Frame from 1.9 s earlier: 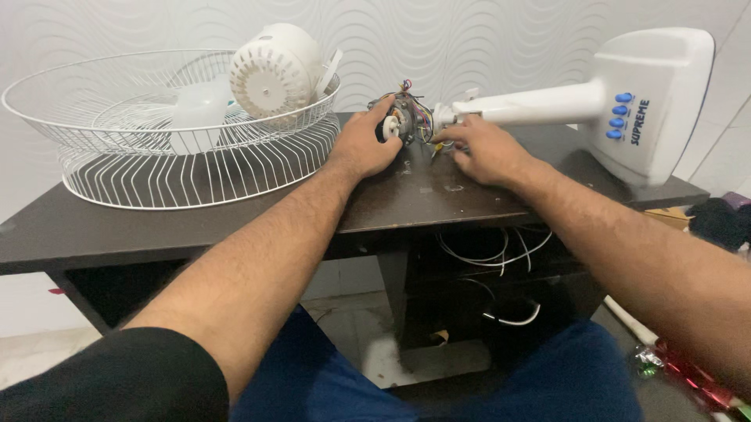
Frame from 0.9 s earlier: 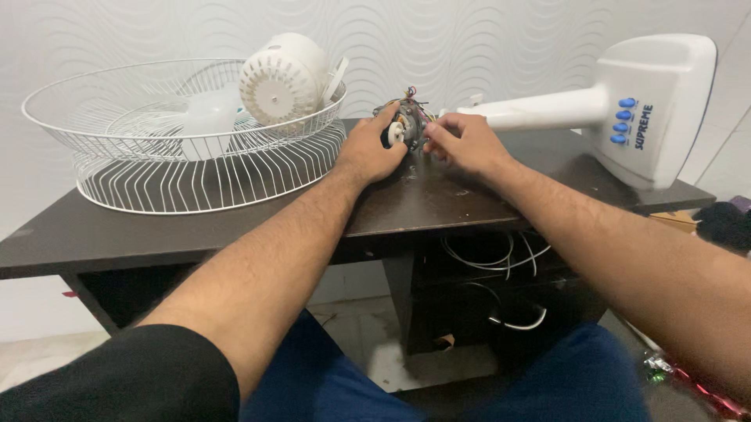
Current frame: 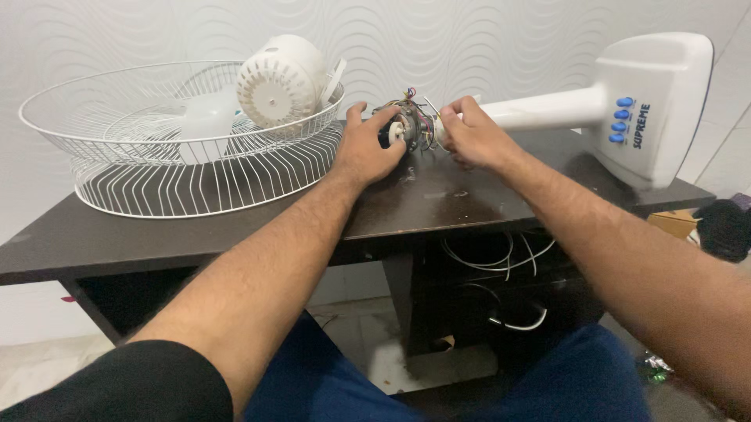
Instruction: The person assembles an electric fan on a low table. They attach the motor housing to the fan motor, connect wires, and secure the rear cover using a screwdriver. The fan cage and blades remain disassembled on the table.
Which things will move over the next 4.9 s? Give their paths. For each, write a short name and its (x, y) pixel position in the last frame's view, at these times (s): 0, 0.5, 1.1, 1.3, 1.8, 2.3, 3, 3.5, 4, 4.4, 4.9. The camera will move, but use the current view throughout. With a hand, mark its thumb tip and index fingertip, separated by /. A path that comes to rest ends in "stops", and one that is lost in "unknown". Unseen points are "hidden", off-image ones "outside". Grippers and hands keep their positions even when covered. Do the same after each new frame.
yellow-handled screwdriver: (440, 116) (436, 137) (434, 135) (434, 137) (432, 138) (437, 138) (437, 135) (436, 137) (434, 135) (431, 136) (427, 135)
left hand: (398, 147)/(394, 109) (397, 139)/(400, 126) (396, 138)/(399, 127) (396, 137)/(399, 128) (398, 140)/(400, 126) (396, 144)/(397, 136) (394, 145)/(393, 129) (392, 137)/(398, 127) (387, 147)/(390, 120) stops
right hand: (440, 119)/(442, 118) (442, 146)/(437, 136) (440, 145)/(434, 137) (441, 145)/(435, 138) (440, 144)/(436, 138) (436, 150)/(443, 140) (437, 141)/(444, 131) (437, 140)/(442, 133) (440, 134)/(445, 142) (434, 133)/(440, 138) (432, 132)/(444, 140)

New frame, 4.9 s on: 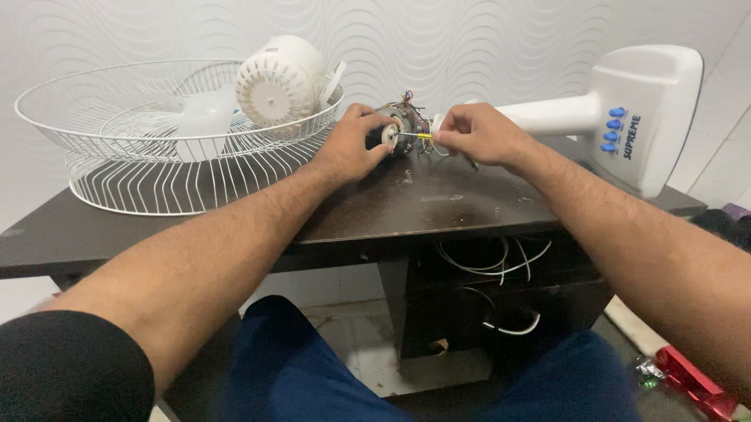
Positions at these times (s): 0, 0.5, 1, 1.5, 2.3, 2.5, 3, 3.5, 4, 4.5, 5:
yellow-handled screwdriver: (429, 137) (432, 138) (425, 134) (429, 137) (427, 145) (424, 141) (419, 141) (415, 138) (410, 140) (416, 138) (409, 139)
left hand: (390, 149)/(393, 122) (388, 148)/(394, 121) (388, 147)/(393, 119) (389, 150)/(393, 119) (389, 155)/(393, 124) (388, 154)/(392, 123) (387, 157)/(391, 126) (391, 152)/(400, 131) (390, 152)/(398, 136) (391, 147)/(398, 132) (389, 149)/(394, 130)
right hand: (434, 134)/(446, 143) (436, 132)/(440, 150) (435, 131)/(443, 144) (432, 138)/(444, 149) (432, 144)/(439, 155) (430, 140)/(436, 147) (425, 140)/(432, 155) (417, 147)/(426, 139) (418, 139)/(426, 156) (418, 148)/(428, 142) (414, 147)/(420, 145)

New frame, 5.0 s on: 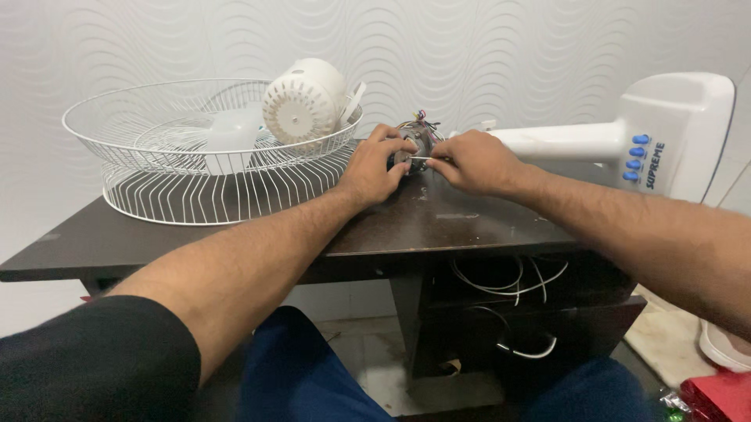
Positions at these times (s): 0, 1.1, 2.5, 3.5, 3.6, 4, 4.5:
yellow-handled screwdriver: (427, 158) (474, 187) (484, 191) stops
white plastic motor cover: (304, 102) (304, 102) (304, 102) (444, 73) (450, 96) (467, 104) (417, 63)
left hand: (406, 167)/(412, 149) (415, 172)/(406, 147) (413, 94)/(401, 98) (445, 103)/(401, 36) (454, 126)/(411, 63) (454, 113)/(413, 71) (406, 77)/(354, 51)
right hand: (432, 166)/(437, 165) (471, 178)/(480, 173) (517, 146)/(518, 158) (517, 138)/(514, 152) (522, 129)/(511, 143) (549, 77)/(491, 78) (448, 136)/(456, 167)

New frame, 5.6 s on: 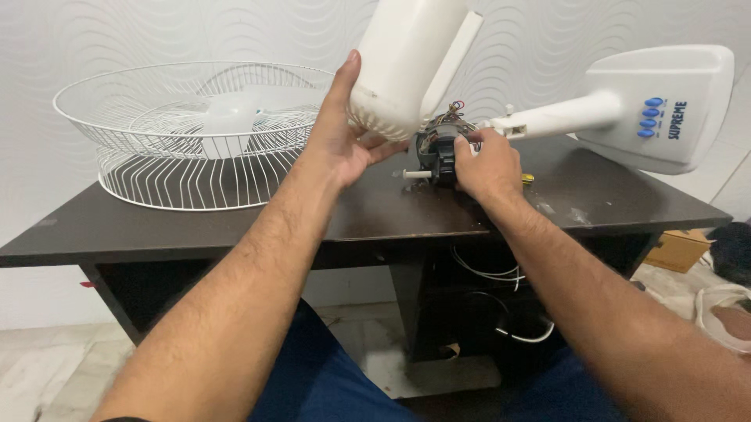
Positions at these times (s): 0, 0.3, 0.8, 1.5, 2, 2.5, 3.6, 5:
white plastic motor cover: (408, 64) (414, 91) (419, 68) (435, 80) (422, 92) (418, 93) (394, 113) (405, 50)
left hand: (352, 61)/(363, 85) (359, 79)/(384, 103) (369, 69)/(375, 92) (430, 143)/(376, 60) (410, 152)/(375, 69) (421, 155)/(361, 92) (379, 102)/(356, 122) (364, 40)/(393, 66)
right hand: (457, 136)/(471, 136) (474, 128)/(483, 146) (511, 108)/(505, 102) (494, 116)/(501, 107) (465, 140)/(484, 116) (448, 160)/(469, 135) (448, 166)/(467, 141) (424, 144)/(476, 126)

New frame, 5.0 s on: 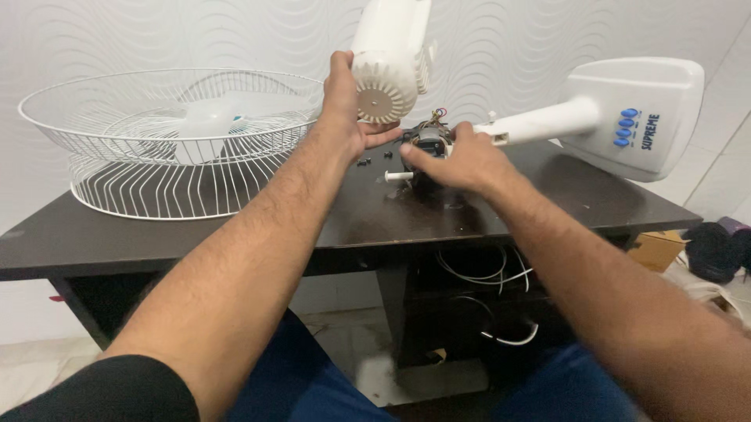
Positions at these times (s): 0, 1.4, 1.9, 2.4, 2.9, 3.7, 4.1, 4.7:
white plastic motor cover: (391, 61) (404, 153) (402, 149) (409, 153) (434, 152) (450, 166) (447, 165) (438, 153)
white fan stand with attached motor: (556, 120) (546, 106) (535, 109) (537, 106) (549, 104) (537, 110) (541, 105) (539, 100)
left hand: (351, 50)/(380, 76) (353, 129)/(370, 155) (357, 127)/(374, 155) (364, 128)/(378, 155) (381, 133)/(412, 157) (419, 136)/(413, 173) (441, 129)/(430, 185) (456, 148)/(409, 168)
right hand: (412, 152)/(463, 134) (460, 121)/(462, 127) (471, 122)/(468, 138) (475, 117)/(468, 130) (493, 99)/(480, 111) (499, 127)/(499, 145) (492, 107)/(480, 129) (478, 107)/(456, 120)

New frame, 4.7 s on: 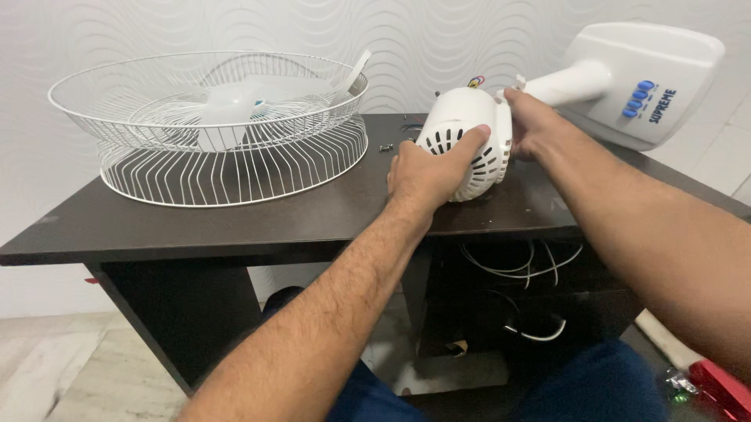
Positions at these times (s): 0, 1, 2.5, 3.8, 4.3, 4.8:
white plastic motor cover: (465, 141) (482, 89) (487, 121) (477, 158) stops
white fan stand with attached motor: (573, 83) (605, 42) (564, 46) (485, 90) (482, 91) (487, 86)
left hand: (486, 136)/(431, 156) (492, 138)/(417, 99) (468, 186)/(446, 91) (435, 202)/(452, 116) (446, 206)/(444, 114) (446, 205)/(457, 115)
right hand: (505, 90)/(480, 104) (580, 23)/(520, 15) (570, 76)/(515, 70) (545, 130)/(562, 156) (543, 122)/(548, 181) (538, 128)/(530, 178)

